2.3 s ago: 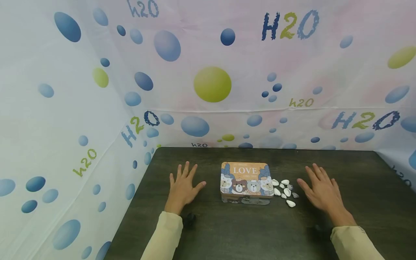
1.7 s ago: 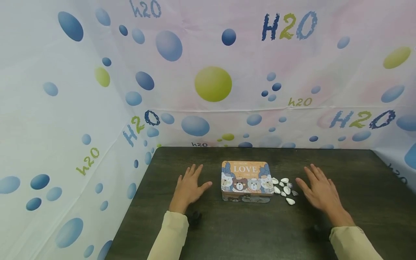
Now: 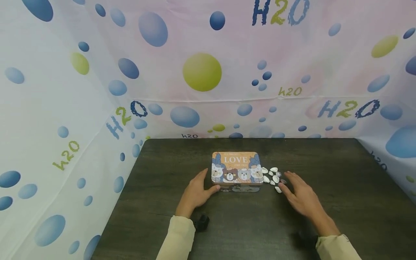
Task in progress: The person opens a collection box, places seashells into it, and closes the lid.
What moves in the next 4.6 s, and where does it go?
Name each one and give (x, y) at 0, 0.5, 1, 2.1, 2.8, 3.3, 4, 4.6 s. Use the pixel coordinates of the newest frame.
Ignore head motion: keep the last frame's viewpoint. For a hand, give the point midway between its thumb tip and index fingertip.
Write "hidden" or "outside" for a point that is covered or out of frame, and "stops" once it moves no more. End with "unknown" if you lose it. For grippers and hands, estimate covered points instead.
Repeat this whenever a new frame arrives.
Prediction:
right hand: (282, 179) (279, 183) (273, 190) (252, 192) (239, 191) (239, 192) (240, 191) (240, 188)

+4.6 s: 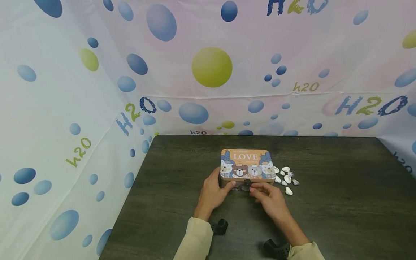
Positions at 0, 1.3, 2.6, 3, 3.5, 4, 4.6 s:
right hand: (250, 188) (278, 175) (275, 162) (275, 158) (273, 154) (272, 148) (272, 137)

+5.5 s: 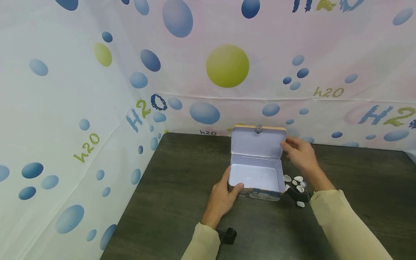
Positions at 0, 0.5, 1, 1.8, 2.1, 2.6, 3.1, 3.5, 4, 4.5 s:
right hand: (283, 139) (281, 143) (279, 146) (276, 156) (276, 157) (280, 158) (295, 164) (305, 170) (305, 184) (304, 190)

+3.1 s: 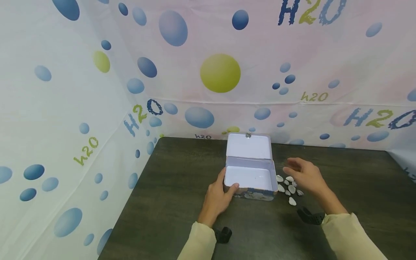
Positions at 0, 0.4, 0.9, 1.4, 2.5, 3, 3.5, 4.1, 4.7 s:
white teardrop seashell: (292, 201) (292, 201) (292, 201) (292, 201) (292, 201) (293, 201) (294, 195) (284, 175) (255, 169)
right hand: (286, 164) (294, 170) (296, 182) (295, 188) (292, 201) (292, 203) (293, 198) (283, 176) (254, 170)

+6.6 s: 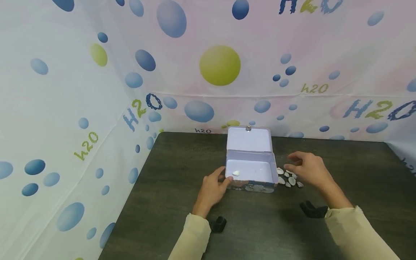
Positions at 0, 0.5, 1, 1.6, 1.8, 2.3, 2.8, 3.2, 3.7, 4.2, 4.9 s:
small gray-purple seashell: (300, 184) (300, 184) (300, 184) (299, 183) (299, 184) (300, 182) (296, 174) (285, 166) (263, 161) (252, 164) (243, 171)
right hand: (286, 163) (299, 171) (300, 179) (300, 183) (300, 185) (301, 182) (296, 175) (284, 166) (262, 161) (251, 164) (251, 164)

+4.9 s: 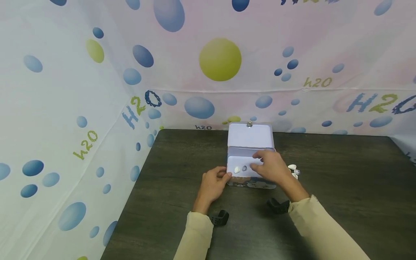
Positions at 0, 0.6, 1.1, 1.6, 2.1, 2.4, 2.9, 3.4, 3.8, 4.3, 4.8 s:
small white seashell: (290, 181) (290, 181) (290, 181) (290, 181) hidden hidden hidden hidden hidden (291, 174) (288, 164)
right hand: (252, 161) (273, 159) (286, 162) (290, 170) (288, 178) (289, 180) (290, 181) (289, 182) (290, 182) (292, 177) (289, 164)

